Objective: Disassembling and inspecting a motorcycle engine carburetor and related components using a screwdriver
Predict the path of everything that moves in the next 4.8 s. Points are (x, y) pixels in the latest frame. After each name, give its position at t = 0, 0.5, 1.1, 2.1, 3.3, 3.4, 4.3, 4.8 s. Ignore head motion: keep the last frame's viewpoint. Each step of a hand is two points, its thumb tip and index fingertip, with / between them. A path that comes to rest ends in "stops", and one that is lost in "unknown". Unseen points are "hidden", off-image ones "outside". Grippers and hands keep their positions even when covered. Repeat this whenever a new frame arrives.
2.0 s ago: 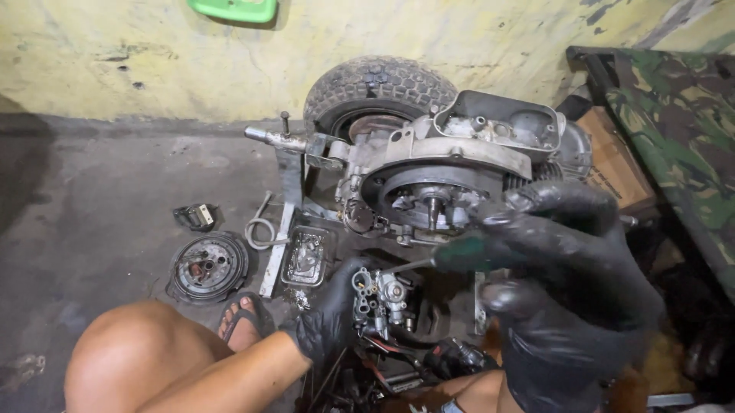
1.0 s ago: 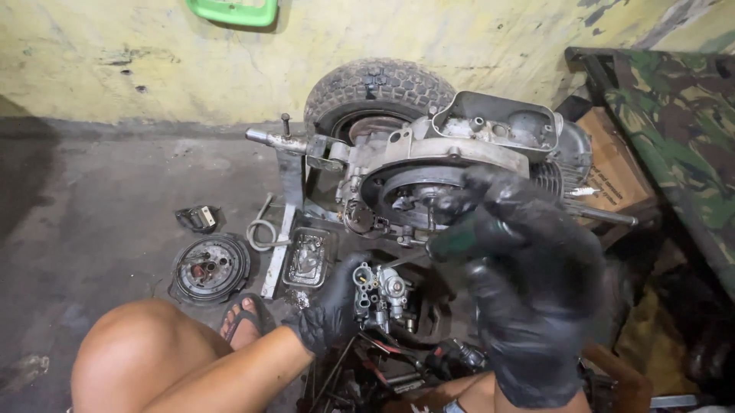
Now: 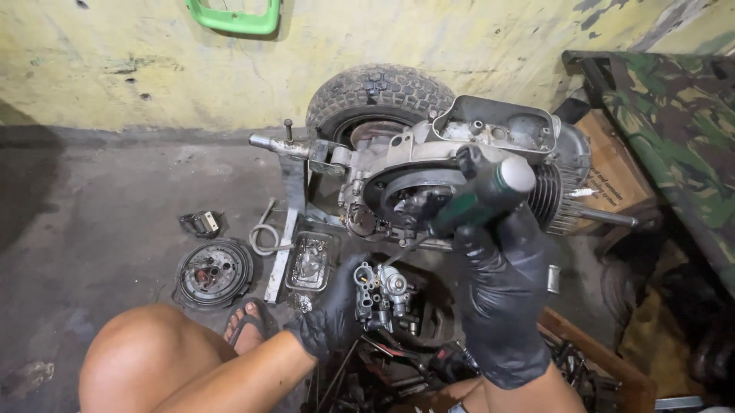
green-handled screwdriver: (455, 216) (448, 211) (450, 200) (451, 193) (442, 191) (452, 190) (480, 203) (481, 202)
metal carburetor: (382, 296) (377, 289) (375, 290) (370, 284) (370, 286) (370, 285) (361, 275) (360, 272)
left hand: (369, 256)/(395, 266) (364, 251)/(388, 261) (364, 248)/(391, 256) (358, 240)/(388, 245) (356, 243)/(384, 253) (355, 243)/(383, 248) (348, 218)/(376, 235) (346, 220)/(371, 237)
right hand: (466, 222)/(465, 206) (422, 225)/(439, 203) (420, 217)/(431, 200) (402, 221)/(416, 196) (410, 221)/(426, 187) (414, 217)/(431, 189) (436, 213)/(460, 200) (437, 215)/(463, 203)

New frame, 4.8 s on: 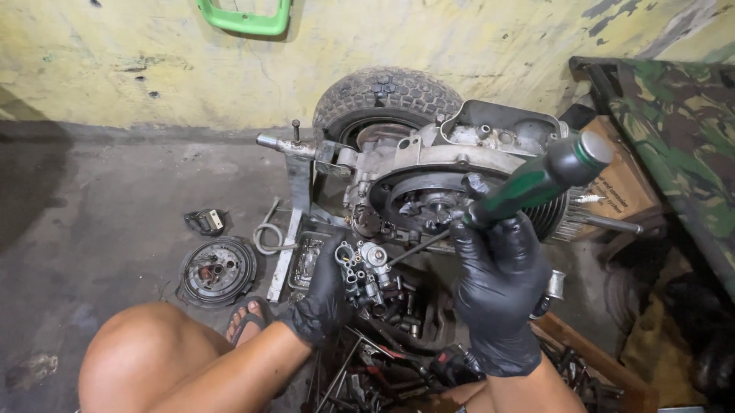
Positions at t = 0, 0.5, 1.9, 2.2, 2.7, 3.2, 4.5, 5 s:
green-handled screwdriver: (491, 208) (488, 206) (562, 233) (575, 237) (583, 265) (623, 292) (599, 271) (628, 273)
metal carburetor: (366, 274) (366, 274) (411, 282) (405, 281) (411, 290) (416, 297) (427, 305) (428, 310)
left hand: (354, 222)/(378, 240) (354, 224)/(377, 240) (399, 228)/(418, 249) (386, 229)/(404, 252) (397, 244)/(400, 248) (408, 251)/(421, 259) (406, 263)/(432, 270) (409, 268)/(431, 275)
right hand: (447, 219)/(473, 208) (452, 220)/(466, 210) (523, 235)/(563, 212) (525, 236)/(569, 208) (558, 241)/(559, 262) (580, 291)/(585, 294) (670, 281)/(602, 240) (639, 289)/(610, 253)

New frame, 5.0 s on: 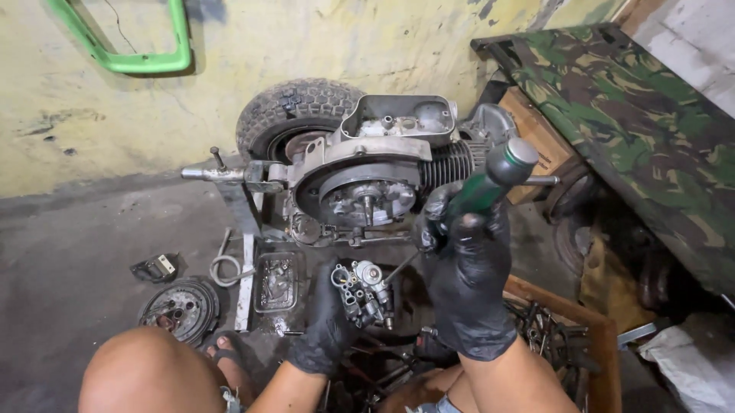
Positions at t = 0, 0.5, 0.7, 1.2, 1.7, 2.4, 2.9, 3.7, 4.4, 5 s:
green-handled screwdriver: (462, 208) (453, 205) (450, 198) (442, 197) (437, 198) (432, 191) (427, 193) (419, 197) (411, 193) (418, 197)
left hand: (338, 258)/(361, 260) (340, 256)/(359, 258) (339, 252)/(361, 251) (332, 250)/(368, 252) (330, 253)/(362, 254) (331, 249)/(366, 249) (323, 246)/(368, 244) (323, 246)/(356, 249) (320, 241)/(360, 241) (321, 244)/(360, 251)
right hand: (464, 218)/(453, 196) (458, 224)/(441, 180) (471, 205)/(435, 193) (464, 202)/(425, 209) (405, 222)/(420, 221) (394, 225)/(409, 214) (391, 231)/(398, 211) (392, 234)/(395, 218) stops

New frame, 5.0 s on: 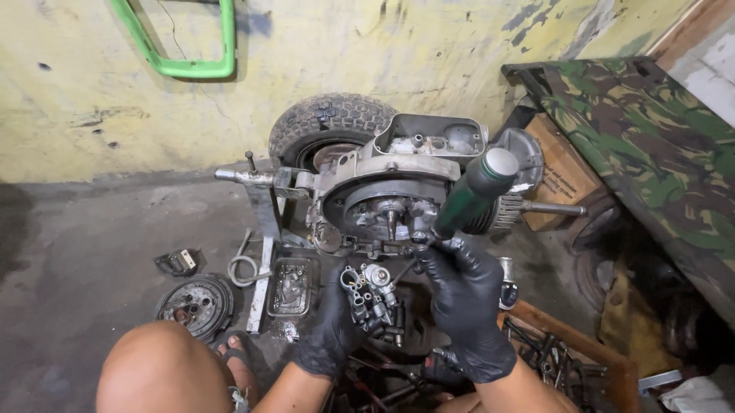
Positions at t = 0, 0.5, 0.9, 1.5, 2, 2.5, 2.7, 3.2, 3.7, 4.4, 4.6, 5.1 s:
green-handled screwdriver: (451, 218) (447, 218) (444, 212) (458, 216) (453, 207) (444, 206) (446, 205) (469, 207) (475, 215) (478, 203) (490, 211) (482, 221)
left hand: (347, 255)/(383, 265) (344, 249)/(385, 258) (347, 252)/(384, 258) (350, 247)/(393, 249) (352, 248)/(391, 251) (347, 242)/(395, 243) (349, 246)/(388, 247) (343, 252)/(382, 254) (348, 251)/(381, 254) (345, 246)/(385, 248) (334, 241)/(399, 247) (351, 249)/(384, 251)
right hand: (420, 249)/(422, 236) (422, 248)/(425, 235) (416, 247)/(419, 233) (417, 250)/(417, 252) (412, 256)/(409, 242) (403, 257)/(400, 242) (402, 255)/(397, 237) (405, 257)/(391, 224) (389, 269)/(385, 266) (396, 262)/(396, 250) (399, 262)/(396, 243) (402, 272)/(396, 221)

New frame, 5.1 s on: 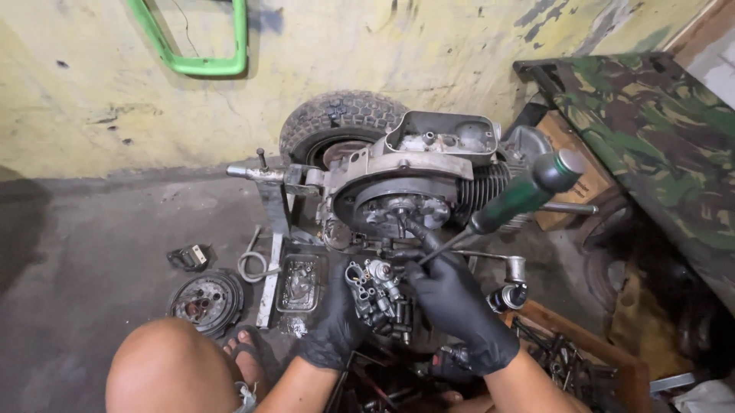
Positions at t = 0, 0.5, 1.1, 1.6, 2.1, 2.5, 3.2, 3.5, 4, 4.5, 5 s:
green-handled screwdriver: (489, 217) (513, 224) (385, 214) (348, 245) (343, 243) (340, 241) (339, 241) (428, 188) (472, 209) (462, 201) (452, 208)
left hand: (358, 245)/(390, 246) (357, 247)/(393, 252) (342, 230)/(394, 237) (340, 235)/(382, 242) (348, 252)/(379, 256) (359, 264)/(374, 269) (364, 256)/(389, 260) (366, 262)/(396, 264) (365, 260)/(398, 263) stops
right hand: (409, 267)/(403, 216) (416, 247)/(413, 216) (384, 268)/(388, 250) (390, 270)/(413, 287) (385, 275)/(407, 244) (377, 266)/(389, 261) (388, 260)/(390, 256) (413, 240)/(406, 223) (415, 247)/(415, 235) (408, 246)/(410, 222) (402, 249)/(403, 242)

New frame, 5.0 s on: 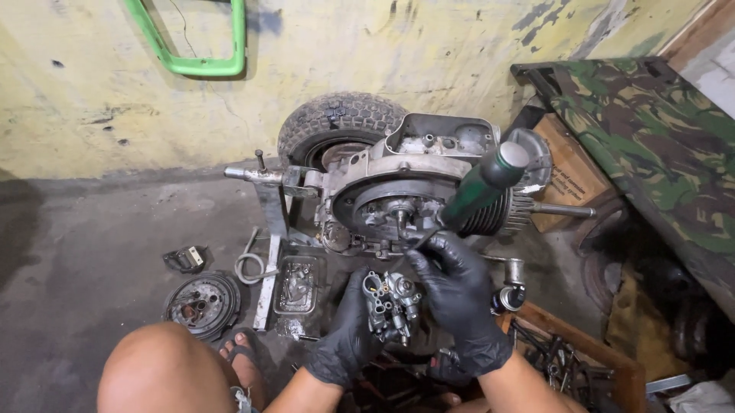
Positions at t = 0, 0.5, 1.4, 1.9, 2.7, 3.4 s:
green-handled screwdriver: (458, 212) (471, 210) (467, 200) (456, 201) (459, 196) (462, 199)
right hand: (408, 253)/(409, 246) (419, 254)/(416, 243) (415, 258)/(398, 241) (400, 254)/(403, 244) (408, 256)/(395, 247) (397, 257)/(389, 249)

